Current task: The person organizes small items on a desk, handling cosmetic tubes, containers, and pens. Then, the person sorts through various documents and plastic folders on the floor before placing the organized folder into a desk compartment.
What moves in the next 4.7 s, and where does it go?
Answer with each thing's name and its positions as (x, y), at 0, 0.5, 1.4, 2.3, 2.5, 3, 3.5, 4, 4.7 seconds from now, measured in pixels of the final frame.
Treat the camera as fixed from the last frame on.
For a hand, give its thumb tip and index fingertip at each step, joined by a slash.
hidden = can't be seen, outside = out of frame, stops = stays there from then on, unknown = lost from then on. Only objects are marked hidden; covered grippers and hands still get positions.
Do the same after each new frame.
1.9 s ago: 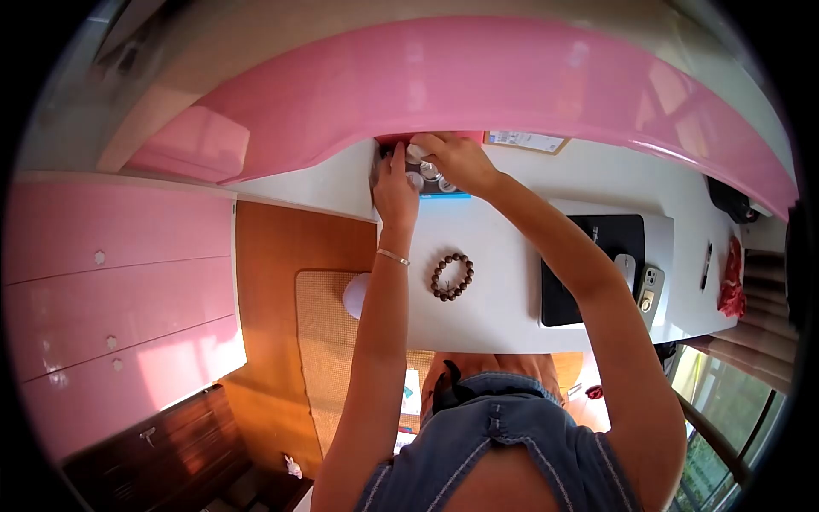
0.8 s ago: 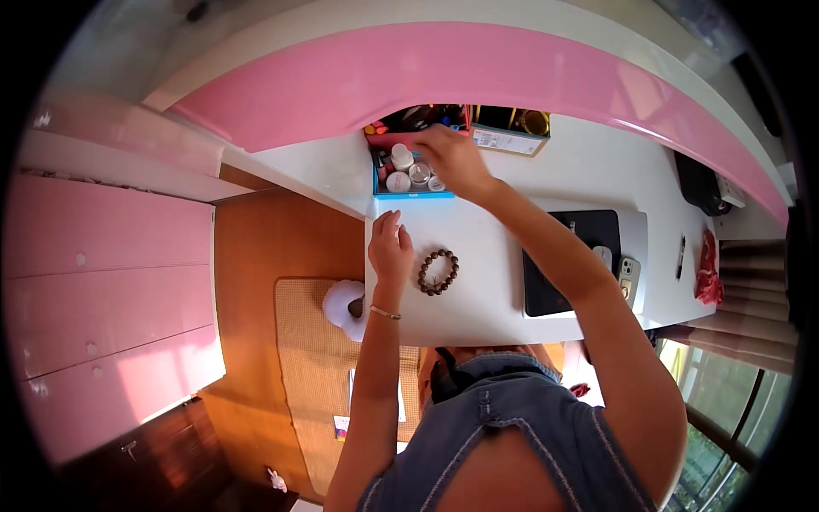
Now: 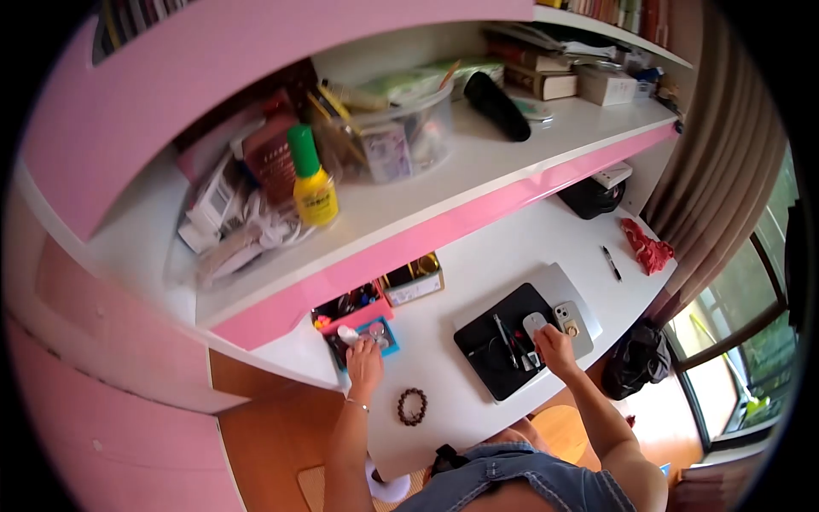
beige cosmetic tube with black cap: (360, 100) (360, 100) (360, 100) (379, 114) (381, 112) (392, 97) (415, 83) (540, 59) (636, 220)
left hand: (376, 354)/(377, 346) (397, 339)/(396, 339) (391, 344)/(386, 344) (385, 349)/(382, 351) (384, 349)/(381, 352) (388, 339)/(387, 344) (378, 351)/(379, 351) (379, 338)/(383, 339) (389, 346)/(379, 347)
right hand: (536, 333)/(538, 343) (538, 330)/(542, 337) (567, 292)/(568, 301) (368, 111)/(343, 84) (354, 113)/(332, 84) (378, 74)/(369, 58) (430, 45)/(427, 40) (565, 71)/(559, 64) (660, 230)/(656, 213)

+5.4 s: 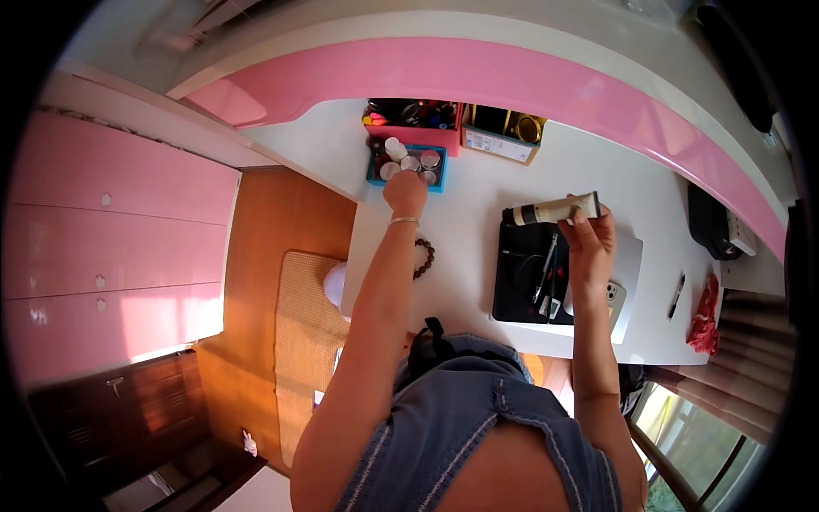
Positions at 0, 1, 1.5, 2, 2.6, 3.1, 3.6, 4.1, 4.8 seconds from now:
beige cosmetic tube with black cap: (553, 210) (444, 153) (438, 149) (446, 155) (439, 157) (427, 151) (423, 150) (418, 159) (413, 147)
left hand: (420, 174)/(411, 182) (412, 191)/(421, 182) (410, 190)/(416, 173) (430, 167)/(427, 156) (384, 212)/(386, 198) (410, 205)/(409, 186) (421, 198)/(414, 179) (416, 196)/(414, 176) (415, 191)/(406, 162)
right hand: (580, 212)/(584, 199) (436, 152)/(441, 144) (433, 149)/(440, 139) (444, 154)/(453, 146) (433, 153)/(443, 151) (419, 151)/(425, 144) (418, 152)/(422, 144) (416, 155)/(412, 146) (413, 145)/(412, 136)

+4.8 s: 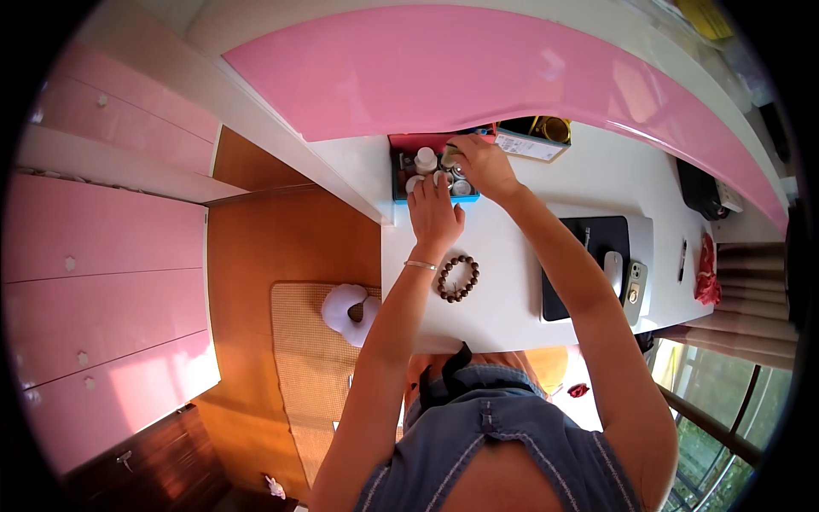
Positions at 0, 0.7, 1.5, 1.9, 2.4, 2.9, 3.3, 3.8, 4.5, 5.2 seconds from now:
left hand: (454, 205)/(442, 174) (467, 229)/(466, 198) (524, 250)/(532, 232) (505, 251)/(510, 228) (721, 239)/(753, 213) (546, 251)/(569, 233) (455, 308)/(463, 295) (471, 291)/(482, 275) unknown
right hand: (455, 155)/(453, 144) (532, 219)/(535, 217) (611, 318)/(604, 325) (648, 287)/(647, 291) unknown

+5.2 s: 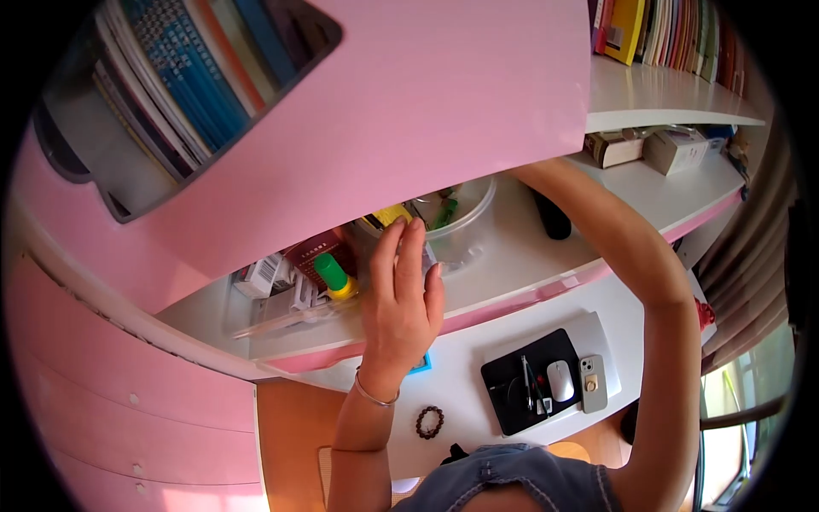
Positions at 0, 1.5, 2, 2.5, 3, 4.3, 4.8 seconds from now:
small white tube with orange label: hidden hidden (465, 183) (506, 341) (469, 385) (416, 358) (412, 352)
left hand: (429, 267)/(416, 223) (414, 274)/(416, 231) (418, 273)/(412, 232) (491, 355)/(481, 327) (466, 395)/(451, 378) (372, 433)/(375, 423) (382, 438)/(383, 429)
right hand: (453, 112)/(454, 104) (458, 232)/(449, 229) (483, 195)/(458, 170) (542, 313)/(517, 324) (500, 364)/(479, 362) (419, 354)/(419, 348) (417, 354)/(411, 350)

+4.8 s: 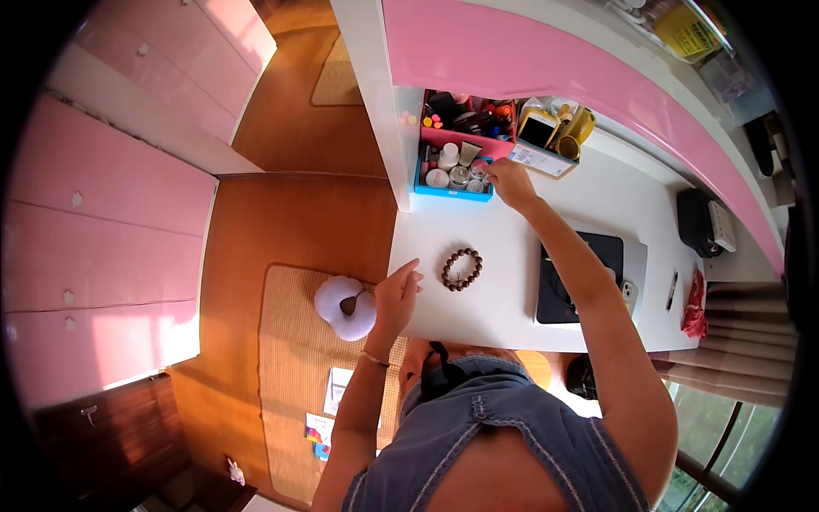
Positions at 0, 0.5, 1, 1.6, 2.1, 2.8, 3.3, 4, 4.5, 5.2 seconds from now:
left hand: (412, 274)/(416, 262) (514, 218)/(527, 192) (741, 188)/(763, 181) (729, 168)/(749, 162) (724, 172)/(744, 163) (726, 174)/(746, 165) (725, 175)/(744, 163) (720, 176)/(744, 168) (722, 180)/(744, 171) (672, 200)/(705, 191)
right hand: (489, 178)/(482, 169) (641, 231)/(646, 213) unknown

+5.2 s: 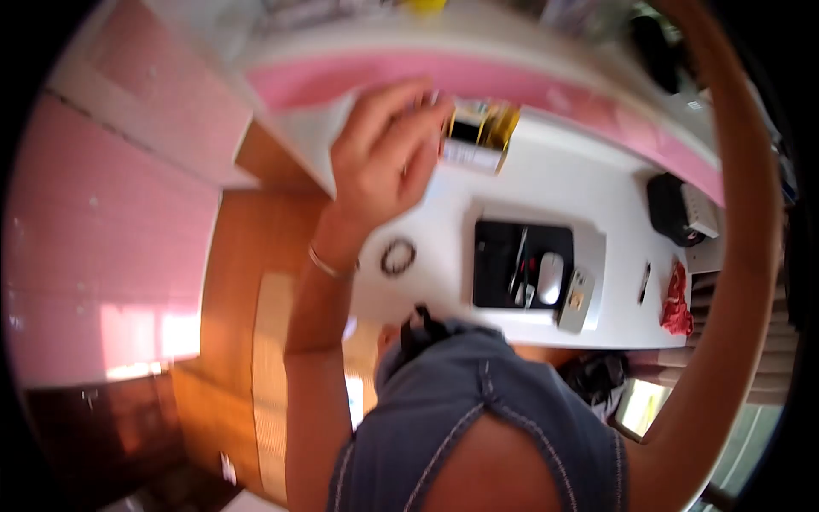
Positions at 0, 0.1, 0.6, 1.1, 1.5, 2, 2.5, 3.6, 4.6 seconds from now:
brown bead bracelet: (398, 256) (398, 256) (402, 255) (395, 227) stops
bunch of pens: (520, 261) (520, 261) (520, 261) (520, 261) (520, 261) (523, 266) (541, 269) (484, 251) (473, 227)
left hand: (424, 129)/(444, 105) (375, 160)/(383, 142) (401, 277)/(394, 260) (382, 242)/(384, 226) (450, 261)/(463, 245) (528, 271)/(528, 272) (523, 274)/(525, 271) (494, 247)/(497, 250) (456, 201)/(462, 200)
right hand: outside outside (765, 181)/(756, 140) (650, 387)/(656, 377) (544, 448)/(535, 445) (506, 450)/(495, 454) (516, 401)/(508, 402) (522, 312)/(524, 313) (490, 244)/(489, 239)

